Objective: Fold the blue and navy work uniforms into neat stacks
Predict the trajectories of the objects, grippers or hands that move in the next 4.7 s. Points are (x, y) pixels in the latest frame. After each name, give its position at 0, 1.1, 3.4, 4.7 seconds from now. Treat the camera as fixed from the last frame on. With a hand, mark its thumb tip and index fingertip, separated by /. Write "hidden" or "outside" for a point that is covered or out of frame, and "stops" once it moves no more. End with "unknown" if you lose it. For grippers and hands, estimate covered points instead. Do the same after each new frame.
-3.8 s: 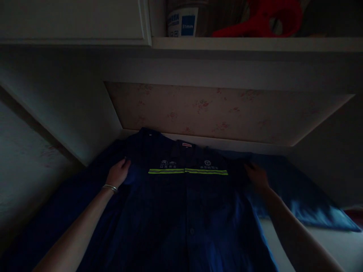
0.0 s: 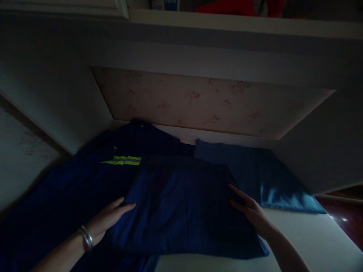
navy work shirt with thin reflective stripe: (186, 208) (254, 176) (270, 177) (270, 177)
navy work shirt with wide reflective stripe: (79, 198) (79, 198) hidden (144, 206)
left hand: (137, 200)/(137, 200) (215, 164)/(209, 161) unknown

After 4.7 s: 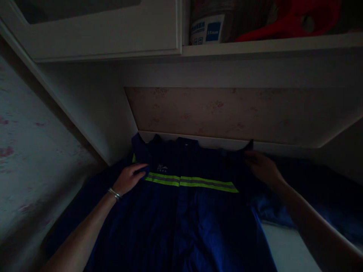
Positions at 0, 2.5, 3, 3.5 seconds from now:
navy work shirt with wide reflective stripe: (179, 219) hidden (200, 253) (192, 199)

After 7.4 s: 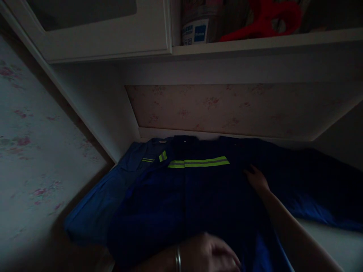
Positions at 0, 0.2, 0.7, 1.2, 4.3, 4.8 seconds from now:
navy work shirt with wide reflective stripe: (190, 208) (195, 211) (185, 201) (186, 200) (190, 190) (191, 190)
left hand: (219, 231)/(224, 233) (171, 177)/(172, 171) (123, 162)/(121, 164) (133, 156)/(131, 153) (146, 149)/(144, 155) (136, 186)/(132, 190)
right hand: (244, 169)/(249, 165) (245, 169)/(249, 166) (249, 169)/(254, 166) (252, 159)/(253, 154) (232, 151)/(235, 157) (240, 175)/(246, 175)

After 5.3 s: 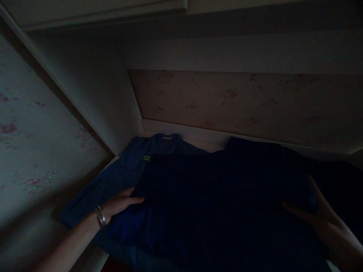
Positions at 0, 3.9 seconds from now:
navy work shirt with wide reflective stripe: (218, 215) (352, 209)
light blue short-sleeved work shirt: (116, 178) (193, 225)
left hand: (146, 196)/(148, 191) (126, 167)/(126, 164)
right hand: (277, 195)/(295, 181) (264, 181)/(276, 173)

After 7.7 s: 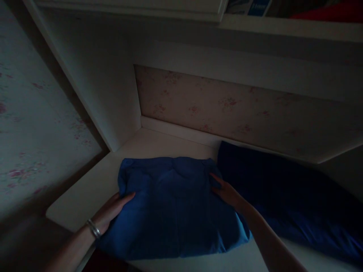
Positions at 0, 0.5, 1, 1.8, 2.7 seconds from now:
light blue short-sleeved work shirt: (173, 208) (215, 186) (286, 195) (279, 190) (279, 190)
left hand: (136, 191)/(137, 191) (172, 155)/(167, 150) unknown
right hand: (211, 186)/(210, 172) (268, 164)/(268, 150) (349, 182)/(349, 174) (203, 189)/(205, 201) (199, 192)/(205, 204)

